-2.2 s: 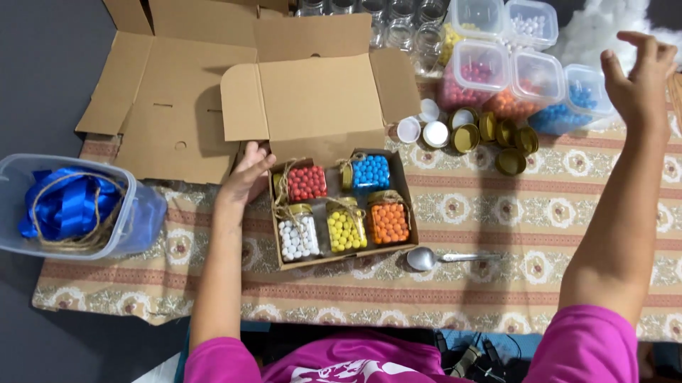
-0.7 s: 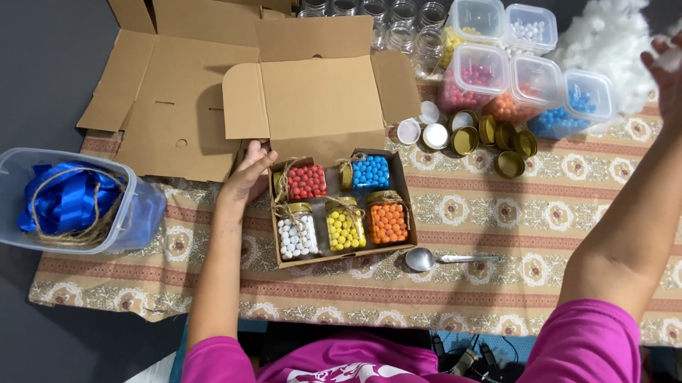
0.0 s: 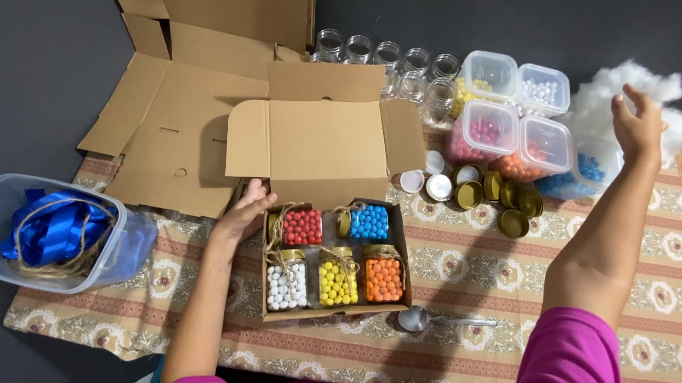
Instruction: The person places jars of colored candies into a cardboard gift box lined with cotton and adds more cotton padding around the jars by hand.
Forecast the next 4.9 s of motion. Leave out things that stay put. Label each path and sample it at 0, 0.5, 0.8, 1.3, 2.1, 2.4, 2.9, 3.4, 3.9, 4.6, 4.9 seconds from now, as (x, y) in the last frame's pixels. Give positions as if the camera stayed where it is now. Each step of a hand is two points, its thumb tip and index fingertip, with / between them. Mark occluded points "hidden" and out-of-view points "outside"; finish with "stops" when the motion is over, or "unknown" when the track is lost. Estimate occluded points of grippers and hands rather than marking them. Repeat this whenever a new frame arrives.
white cotton wad: hidden hidden (534, 137) (403, 197) (388, 203) (391, 212) (408, 206) (384, 212) (398, 216) (389, 221) (383, 223)
left hand: (275, 198)/(257, 179) (273, 199)/(256, 178) (277, 201)/(255, 177) (306, 248)/(280, 195) (299, 244)/(301, 232) (311, 255)/(305, 241) (317, 247)/(322, 224) (336, 258)/(341, 228) (339, 261)/(336, 244) (333, 247)/(344, 230) (343, 273)/(344, 230)

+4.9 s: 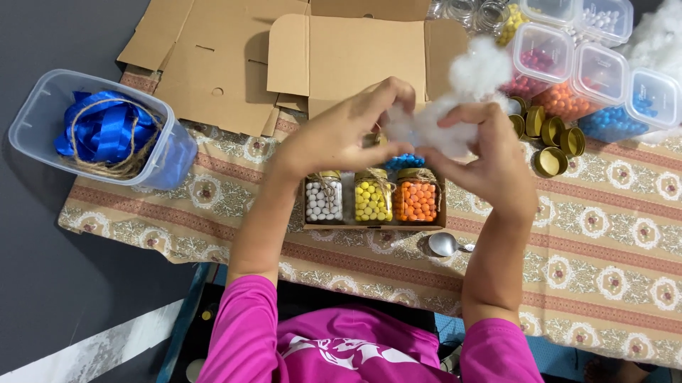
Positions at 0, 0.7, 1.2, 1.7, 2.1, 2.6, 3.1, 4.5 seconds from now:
white cotton wad: (456, 104) (487, 93) (539, 85) (495, 90) (498, 92) (508, 92) (512, 98) (548, 106)
left hand: (412, 152)/(415, 108) (395, 136)/(416, 106) (407, 130)/(411, 102) (414, 136)/(422, 95) (417, 138)/(418, 88) (412, 139)/(423, 110) (404, 133)/(401, 126) (337, 216)/(346, 215)
right hand: (422, 149)/(448, 123) (438, 139)/(461, 116) (450, 142)/(508, 108) (420, 151)/(472, 114) (432, 141)/(479, 113) (433, 146)/(491, 118) (451, 138)/(512, 122) (501, 139)/(557, 119)

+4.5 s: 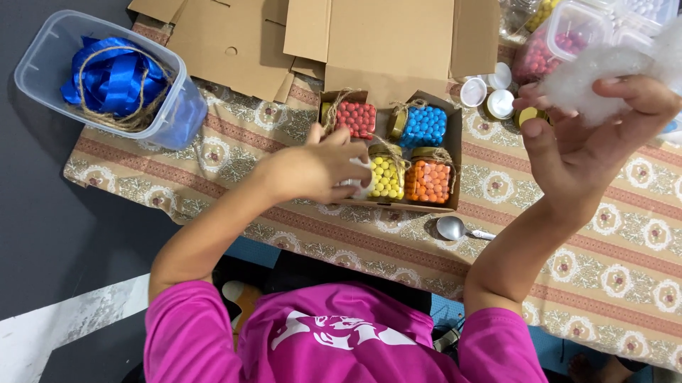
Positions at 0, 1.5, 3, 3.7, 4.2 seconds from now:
white cotton wad: (597, 81) (430, 121) (453, 119) (428, 111) (415, 106)
left hand: (349, 190)/(357, 190) (402, 144)/(413, 111) (428, 135)/(432, 111) (427, 128)/(426, 116) (408, 120)/(405, 113)
right hand: (537, 116)/(605, 96) (447, 141)/(452, 105) (449, 148)/(472, 100) (480, 121)/(479, 125) (489, 121)/(495, 121)

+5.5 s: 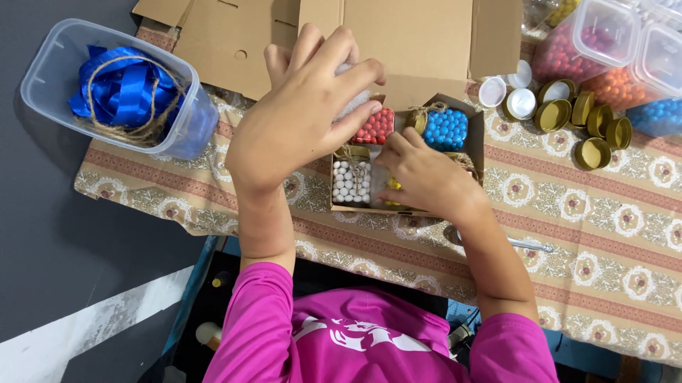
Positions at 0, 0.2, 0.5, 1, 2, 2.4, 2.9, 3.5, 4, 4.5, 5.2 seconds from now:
white cotton wad: (352, 94) (356, 93) (370, 102) (396, 105) (477, 129) (483, 138) (485, 137) (488, 120) (477, 123) (473, 138) (498, 119)
left hand: (376, 105)/(369, 89) (373, 105)/(371, 91) (394, 120)/(388, 100) (413, 125)/(439, 82) (444, 140)/(451, 124) (452, 144)/(462, 131) (469, 164)/(493, 118) (442, 126)/(452, 114) (453, 159)/(473, 119) (453, 141)/(471, 128) (460, 146)/(492, 86)
right hand: (374, 199)/(379, 163) (370, 201)/(382, 168) (377, 194)/(380, 159) (394, 183)/(393, 148) (466, 154)/(495, 111) (477, 139)/(488, 129) (480, 142)/(499, 123) (514, 141)/(546, 124) (484, 146)/(505, 129) (480, 143)/(498, 134) (526, 133)/(552, 131)

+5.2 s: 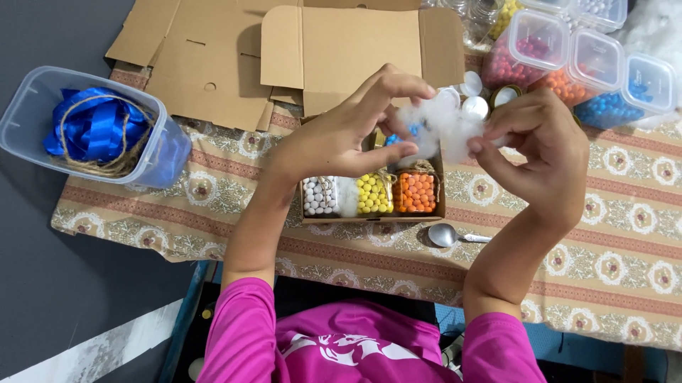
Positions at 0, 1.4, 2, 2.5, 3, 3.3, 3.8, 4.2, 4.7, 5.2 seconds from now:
white cotton wad: (443, 128) (400, 183) (399, 194) (400, 192) (398, 188) (401, 188) (398, 189) (396, 187) (404, 186) (404, 186)
left hand: (412, 155)/(429, 99) (385, 170)/(387, 171) (383, 171)/(387, 174) (350, 213)/(352, 203) (354, 210)/(354, 198) (355, 211)/(350, 199) (355, 208)/(347, 198) (358, 213)/(345, 205) (277, 212)/(280, 171) (273, 239)/(262, 210)
right hand: (473, 138)/(493, 134) (395, 206)/(408, 206) (403, 212)/(414, 201) (404, 205)/(416, 183) (386, 204)/(408, 182) (389, 205)/(413, 188) (390, 223)/(412, 211) (389, 227)/(405, 215) (631, 128)/(624, 119) (680, 37)/outside

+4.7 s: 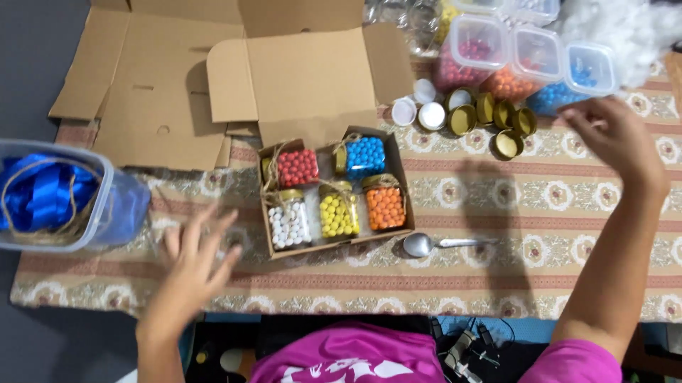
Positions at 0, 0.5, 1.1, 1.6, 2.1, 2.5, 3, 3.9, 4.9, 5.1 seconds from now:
white cotton clump: hidden hidden outside (542, 31) (400, 126) (336, 130) (351, 152) (383, 144) (388, 163) (384, 161)
left hand: (238, 256)/(236, 214) (244, 279)/(229, 251) (247, 281)/(229, 250) (245, 274)/(231, 245) (338, 180)/(333, 89) (313, 161)/(326, 96) (322, 164)/(330, 117) (318, 154)/(322, 152) (345, 164)/(358, 140) (345, 166)/(359, 140)
right hand: (568, 123)/(561, 115) (601, 30)/outside (600, 5)/outside unknown

